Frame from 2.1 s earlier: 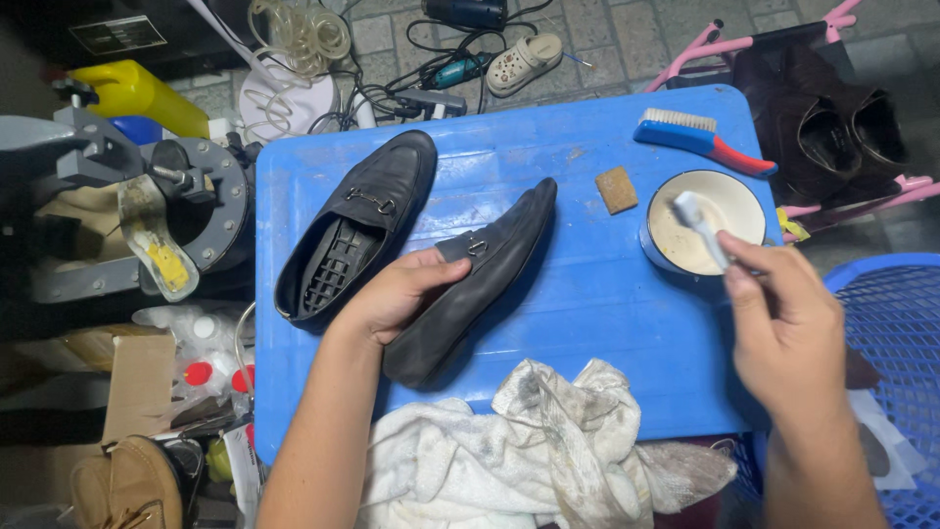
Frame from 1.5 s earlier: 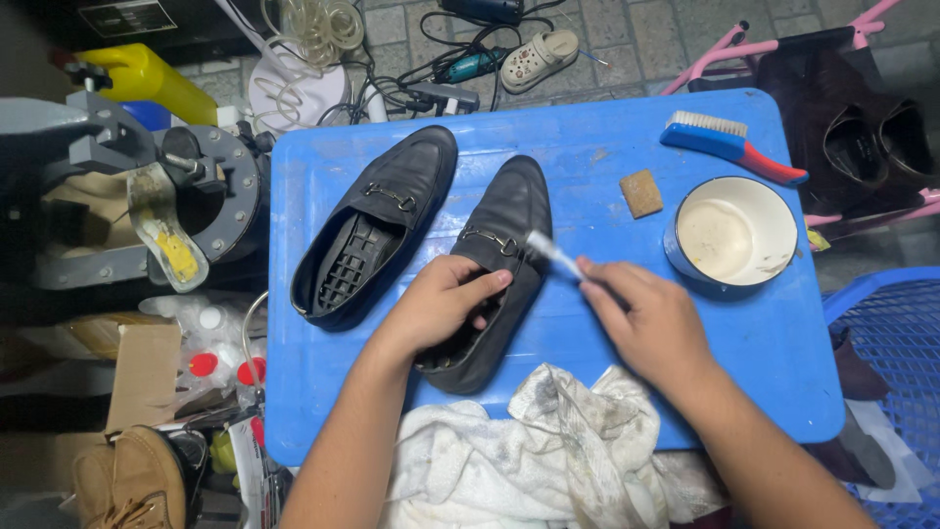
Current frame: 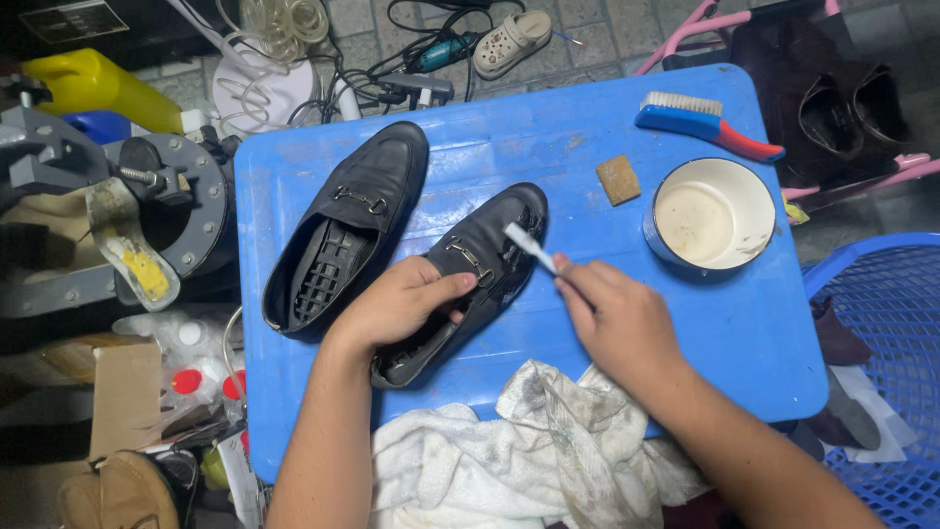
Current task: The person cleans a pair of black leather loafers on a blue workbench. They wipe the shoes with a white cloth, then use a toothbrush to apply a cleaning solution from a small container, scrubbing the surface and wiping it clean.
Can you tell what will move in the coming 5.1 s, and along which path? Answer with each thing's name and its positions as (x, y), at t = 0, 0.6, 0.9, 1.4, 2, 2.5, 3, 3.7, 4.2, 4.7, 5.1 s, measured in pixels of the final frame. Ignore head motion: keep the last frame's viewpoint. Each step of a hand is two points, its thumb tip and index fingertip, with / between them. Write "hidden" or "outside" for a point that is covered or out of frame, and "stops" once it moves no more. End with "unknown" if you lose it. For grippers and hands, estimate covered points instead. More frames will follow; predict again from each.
black leather loafer with metal buckle: (470, 267) (470, 267) (468, 268) (470, 267) (466, 265) (460, 268) (461, 267) (445, 269) (449, 269) (453, 265) (455, 264)
white toothbrush: (546, 260) (549, 256) (566, 234) (569, 234) (525, 281) (509, 279) (489, 312) (496, 281) (511, 262) (507, 269) (528, 208)
left hand: (474, 283)/(460, 319) (476, 286)/(458, 323) (472, 284)/(461, 320) (460, 271)/(465, 314) (455, 262)/(470, 303) (448, 260)/(467, 296) (441, 251)/(467, 288) (382, 226)/(456, 265) (392, 236)/(467, 264) (407, 242)/(472, 271) (397, 238)/(470, 272)
right hand: (568, 279)/(565, 257) (566, 280)/(564, 258) (576, 256)/(579, 240) (575, 257)/(579, 240) (544, 309)/(542, 289) (523, 308)/(520, 288) (510, 333)/(502, 302) (503, 316)/(498, 292) (520, 288)/(520, 272) (524, 292)/(525, 276) (537, 234)/(538, 213)

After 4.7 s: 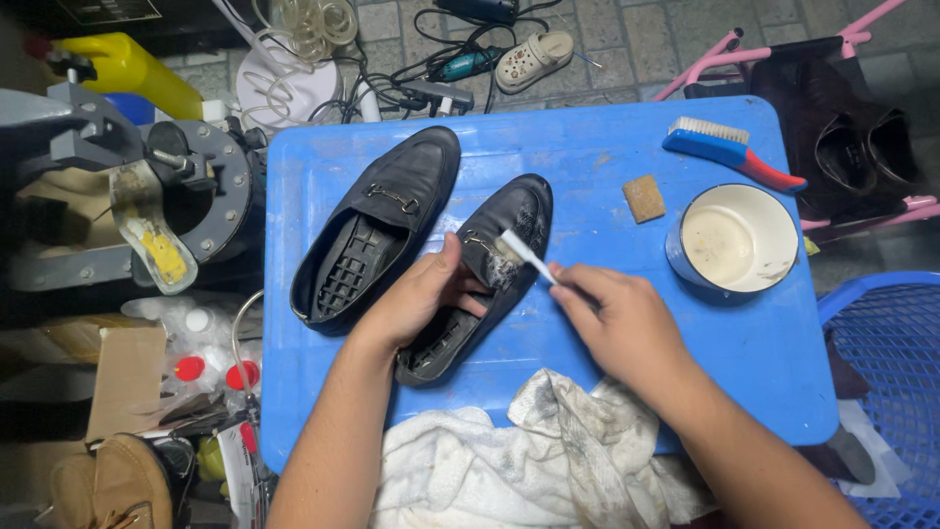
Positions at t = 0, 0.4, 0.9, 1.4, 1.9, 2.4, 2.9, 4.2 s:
black leather loafer with metal buckle: (488, 262) (488, 261) (501, 265) (500, 258) (518, 264) (514, 260) (513, 255) (499, 259)
white toothbrush: (542, 269) (565, 211) (551, 292) (562, 316) (733, 258) (581, 295) (548, 294) (508, 348)
left hand: (448, 236)/(503, 270) (437, 231)/(499, 271) (383, 211)/(504, 246) (367, 218)/(499, 248) (378, 220)/(516, 246) (374, 215)/(517, 236) (376, 214)/(511, 241) (373, 204)/(505, 227)
right hand: (558, 292)/(559, 277) (573, 237)/(574, 217) (566, 324)/(560, 296) (584, 347)/(580, 319) (762, 271)/(766, 252) (610, 320)/(604, 289) (561, 333)/(550, 309) (539, 355)/(529, 336)

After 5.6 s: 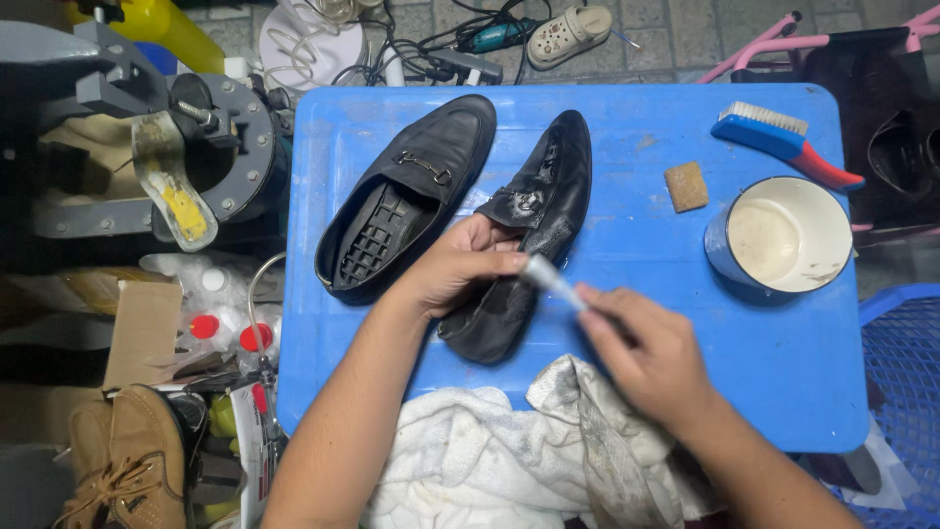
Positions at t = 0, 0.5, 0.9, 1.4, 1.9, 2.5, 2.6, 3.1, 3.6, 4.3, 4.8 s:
black leather loafer with metal buckle: (535, 229) (523, 246) (531, 261) (542, 260) (547, 252) (525, 255) (526, 259) (529, 261) (529, 260) (511, 257) (521, 256)
white toothbrush: (567, 294) (646, 244) (625, 275) (798, 242) (796, 236) (578, 284) (594, 267) (553, 305) (605, 249) (564, 311) (612, 230)
left hand: (522, 257)/(540, 218) (524, 282)/(529, 264) (531, 334)/(525, 300) (573, 315)/(536, 286) (482, 188)/(568, 219) (473, 194)/(543, 226) (464, 197)/(544, 225) (440, 194)/(549, 223) (439, 194)/(547, 221) (410, 164)/(537, 211) (438, 193)/(542, 223)
right hand: (585, 319)/(583, 289) (651, 269)/(653, 242) (650, 296)/(654, 275) (822, 266)/(832, 247) (802, 266)/(808, 225) (600, 302)/(592, 284) (610, 291)/(605, 272) (579, 321)/(572, 293) (613, 286)/(609, 263) (592, 322)/(585, 300) (623, 257)/(622, 236)

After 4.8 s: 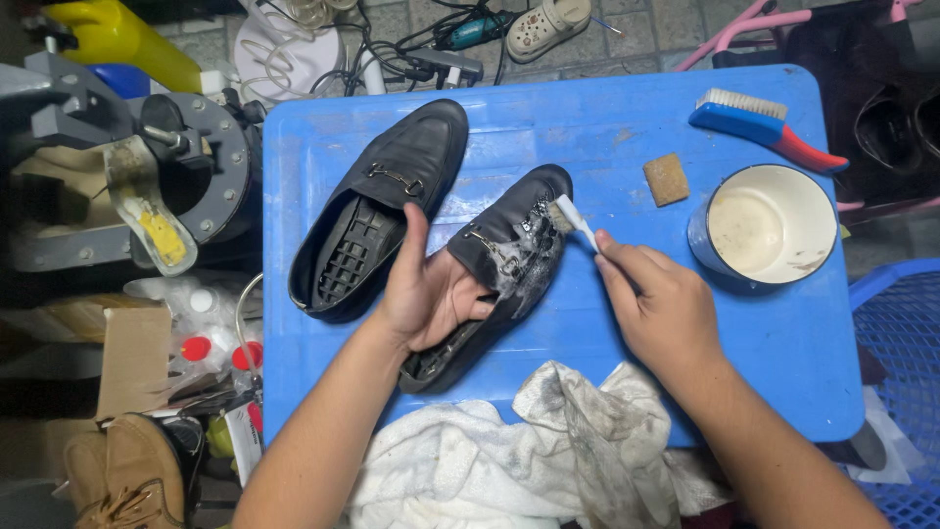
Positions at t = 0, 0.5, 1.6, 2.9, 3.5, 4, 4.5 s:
black leather loafer with metal buckle: (496, 264) (508, 273) (487, 230) (518, 213) (520, 215) (525, 221) (531, 228)
white toothbrush: (587, 234) (600, 213) (548, 252) (772, 228) (601, 247) (584, 237) (523, 342)
left hand: (405, 207)/(518, 228) (450, 233)/(530, 249) (358, 180)/(501, 180) (485, 329)/(510, 223) (483, 322)/(523, 232) (478, 326)/(519, 238) (472, 326)/(517, 256)
right hand: (599, 261)/(598, 240) (604, 241)/(604, 219) (559, 297)/(550, 266) (794, 248)/(791, 220) (632, 275)/(621, 240) (606, 279)/(594, 253) (559, 359)/(542, 326)

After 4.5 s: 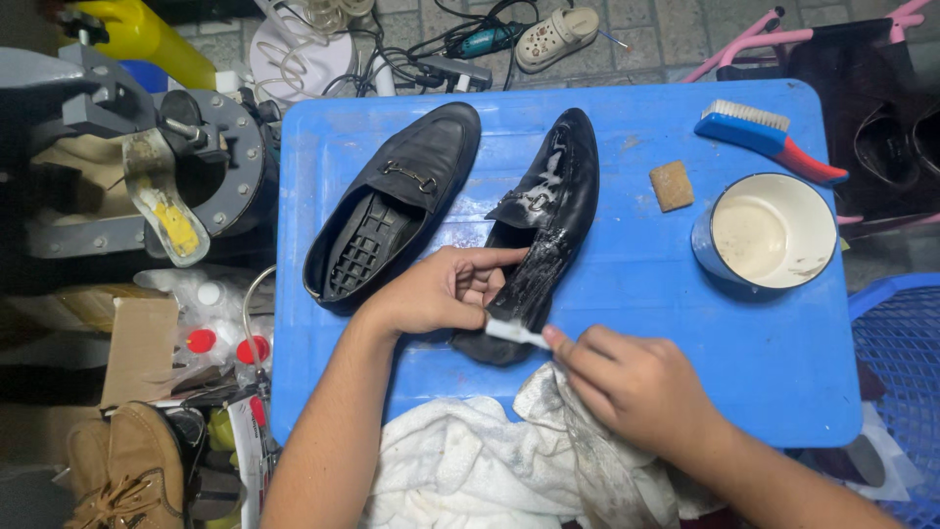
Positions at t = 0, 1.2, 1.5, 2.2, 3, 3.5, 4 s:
black leather loafer with metal buckle: (543, 229) (545, 233) (536, 230) (536, 231) (542, 252) (537, 255) (517, 245)
white toothbrush: (535, 339) (537, 339) (575, 280) (610, 229) (797, 235) (798, 217) (608, 235)
left hand: (483, 323)/(528, 257) (475, 320)/(511, 231) (473, 317)/(507, 215) (476, 314)/(505, 215) (542, 333)/(529, 280) (519, 223)/(550, 226) (484, 216)/(528, 217)
right hand: (569, 357)/(553, 325) (572, 358)/(557, 323) (598, 318)/(589, 281) (620, 258)/(621, 227) (811, 272)/(828, 254) (810, 234)/(826, 216) (619, 262)/(617, 238)

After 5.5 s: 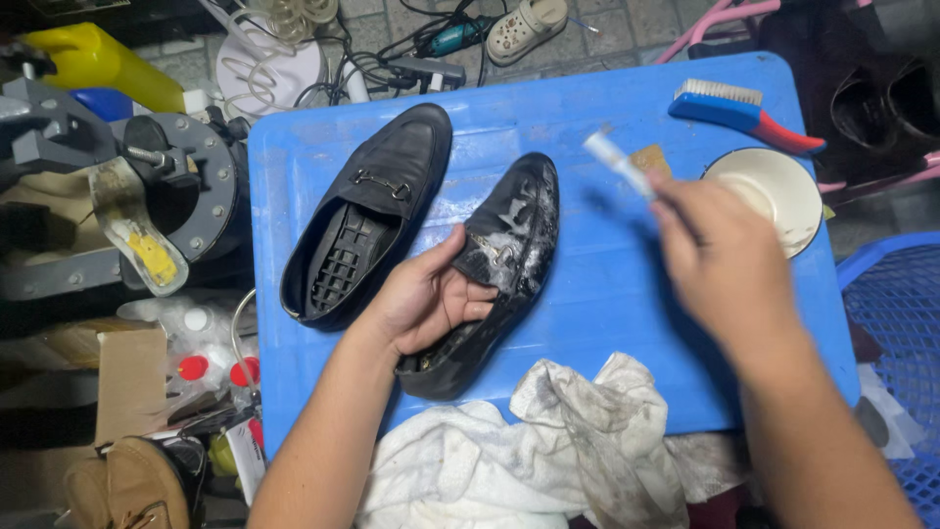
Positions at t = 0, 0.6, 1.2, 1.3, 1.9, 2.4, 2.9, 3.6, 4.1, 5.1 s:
black leather loafer with metal buckle: (499, 264) (488, 258) (402, 293) (402, 301) (436, 342) (427, 339) (380, 325) (392, 294) (406, 304) (446, 339)
white toothbrush: (637, 179) (765, 241) stops
stained white cloth: (529, 450) (529, 450) (569, 435) (579, 420) (557, 412) (516, 439) (542, 402) (490, 447) (498, 443) (528, 417)
left hand: (458, 226)/(508, 238) (470, 230)/(512, 238) (323, 270)/(409, 262) (321, 276)/(410, 273) (352, 335)/(445, 308) (350, 332)/(462, 307) (246, 321)/(390, 297) (273, 301)/(434, 267) (272, 319)/(437, 272) (356, 349)/(480, 323)
right hand: (656, 208)/(654, 179) (639, 329)/(637, 307) (657, 307)/(597, 325) (712, 290)/(639, 297) (582, 245)/(572, 199) (475, 324)/(493, 250) (601, 281)/(553, 267) (452, 388)/(431, 329) (504, 377)/(483, 348) (524, 303)/(521, 263)

